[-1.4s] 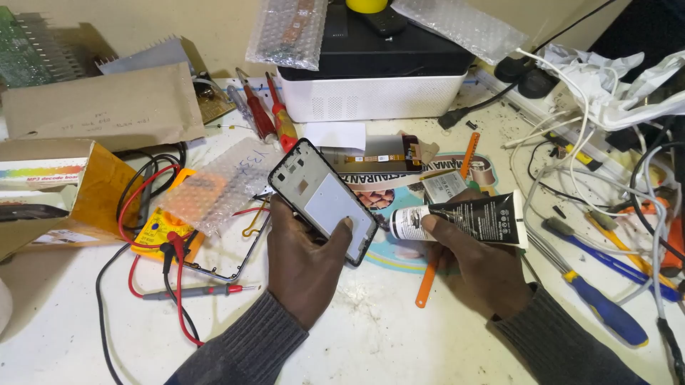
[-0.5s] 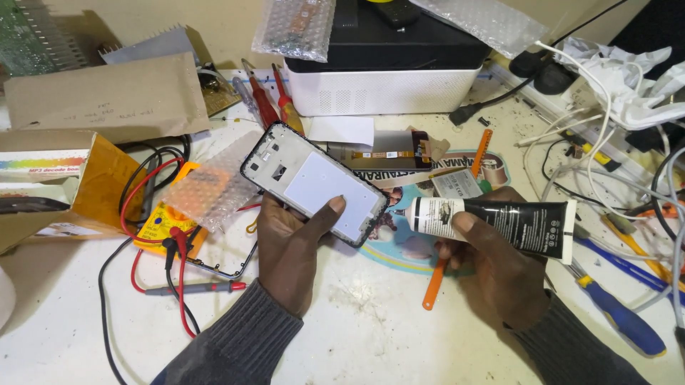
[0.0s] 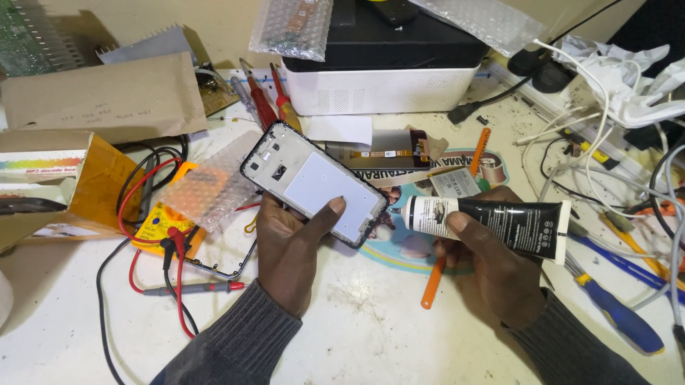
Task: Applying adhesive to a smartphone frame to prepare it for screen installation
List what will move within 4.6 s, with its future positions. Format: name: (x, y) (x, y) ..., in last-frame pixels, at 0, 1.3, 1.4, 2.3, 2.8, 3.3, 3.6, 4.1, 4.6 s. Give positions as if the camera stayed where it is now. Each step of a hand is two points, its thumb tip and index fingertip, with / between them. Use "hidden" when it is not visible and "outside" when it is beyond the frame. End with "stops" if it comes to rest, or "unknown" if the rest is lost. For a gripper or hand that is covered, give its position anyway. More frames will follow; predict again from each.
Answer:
smartphone frame with white panel: (314, 185) (281, 163) (281, 164) (312, 184) (323, 194) stops
black and white adhesive tube: (487, 222) (499, 203) (498, 203) (499, 214) (476, 224) (463, 224) stops
left hand: (339, 201)/(304, 162) (323, 201)/(261, 133) (327, 206)/(267, 142) (345, 209)/(293, 155) (347, 213)/(313, 184) stops
right hand: (455, 218)/(468, 213) (483, 192)/(457, 205) (482, 193)/(461, 210) (468, 205)/(469, 208) (441, 223)/(452, 224) (430, 223)/(447, 225) (430, 222)/(449, 225) (430, 247)/(421, 219) (433, 244)/(423, 217)

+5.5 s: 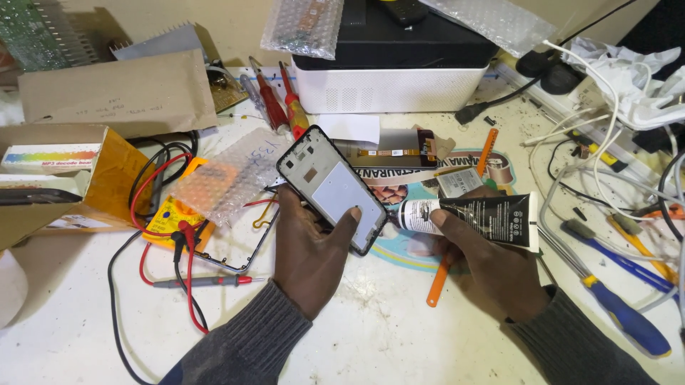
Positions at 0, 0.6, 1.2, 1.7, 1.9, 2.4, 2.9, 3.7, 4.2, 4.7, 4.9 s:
smartphone frame with white panel: (332, 189) (331, 190) (321, 183) (341, 185) (339, 185) (355, 202) (365, 210) (366, 211) (351, 209) stops
black and white adhesive tube: (469, 219) (468, 220) (497, 202) (509, 199) (511, 204) (452, 250) (436, 268) (435, 266) (447, 255) (443, 259) (440, 260)
left hand: (357, 208)/(326, 183) (356, 208)/(325, 178) (303, 170)/(317, 161) (310, 193)/(298, 175) (323, 213)/(324, 175) (342, 212)/(337, 197) (356, 218)/(340, 209) (357, 220)/(343, 209) (344, 221)/(330, 209) (342, 213)/(328, 212) (339, 213)/(325, 211)
right hand: (438, 213)/(453, 219) (447, 247)/(437, 213) (476, 195)/(451, 219) (495, 190)/(473, 202) (500, 197)/(464, 218) (417, 254)/(426, 248) (399, 270)/(412, 278) (396, 269)/(409, 279) (411, 259)/(422, 254) (405, 264)/(414, 261) (402, 264)/(413, 262)

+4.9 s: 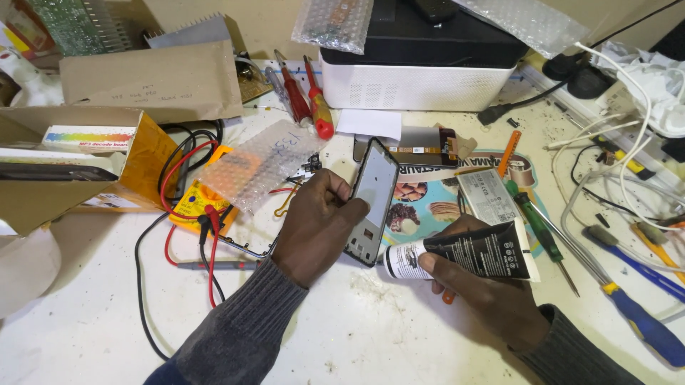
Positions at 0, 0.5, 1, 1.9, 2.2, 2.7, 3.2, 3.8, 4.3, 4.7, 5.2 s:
black and white adhesive tube: (460, 256) (460, 256) (459, 256) (462, 254) (463, 254) (464, 251) (466, 247) (465, 247) (467, 224) (462, 234) (457, 238)
right hand: (421, 258)/(432, 257) (420, 258)/(432, 258) (418, 258)/(431, 264) (423, 254)/(435, 275) (426, 254)/(435, 258) (426, 250)/(439, 265) (429, 247)/(443, 253) (429, 248)/(436, 269) (435, 226)/(446, 220) (426, 237)/(433, 254) (422, 235)/(433, 244)

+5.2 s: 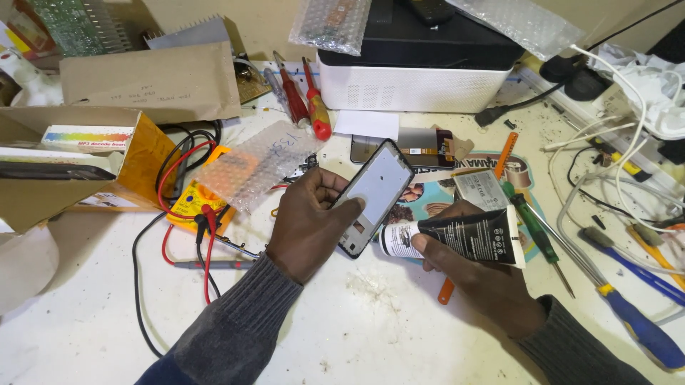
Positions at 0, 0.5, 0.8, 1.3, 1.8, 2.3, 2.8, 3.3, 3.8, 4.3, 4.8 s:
black and white adhesive tube: (452, 238) (453, 237) (453, 240) (454, 237) (453, 243) (450, 245) (449, 244) (449, 246) (466, 226) stops
right hand: (416, 236)/(428, 245) (419, 239)/(430, 256) (418, 241)/(434, 250) (419, 236)/(437, 241) (417, 242)/(436, 252) (414, 245)/(426, 247) (413, 242)/(429, 254) (415, 243)/(428, 260) (433, 224)/(438, 224) (427, 228)/(434, 222) (427, 226)/(436, 222)

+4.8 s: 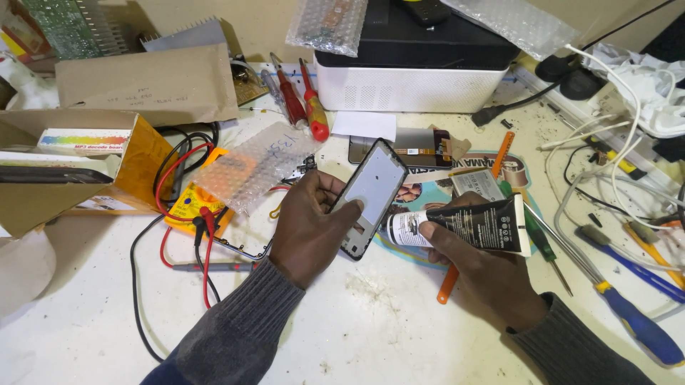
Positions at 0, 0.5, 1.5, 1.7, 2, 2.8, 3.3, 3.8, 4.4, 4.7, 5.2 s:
right hand: (426, 225)/(435, 222) (424, 227)/(433, 222) (434, 223)/(436, 235) (431, 221)/(444, 220) (428, 224)/(441, 221) (428, 226)/(430, 217) (421, 236)/(434, 237) (423, 239)/(430, 233) (423, 236)/(432, 235) (429, 226)/(436, 223) (430, 222)/(435, 220)

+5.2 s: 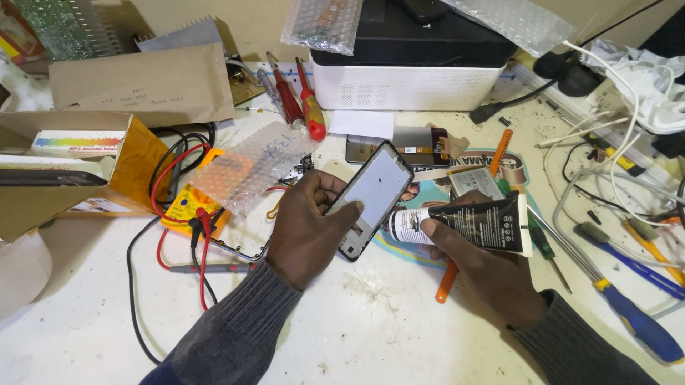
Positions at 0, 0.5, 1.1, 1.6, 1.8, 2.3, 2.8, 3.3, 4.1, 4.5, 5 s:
black and white adhesive tube: (460, 226) (462, 225) (465, 220) (465, 221) (465, 221) (468, 218) (467, 218) (468, 218) (466, 219) (468, 217) (472, 216)
right hand: (427, 221)/(433, 219) (431, 221)/(435, 217) (434, 249)/(430, 216) (429, 251)/(429, 214) (440, 252)/(431, 218) (442, 247)/(435, 214) (437, 213)/(440, 216) (434, 234)/(433, 212) (442, 251)/(432, 218) (438, 222)/(437, 215) (442, 209)/(450, 207)

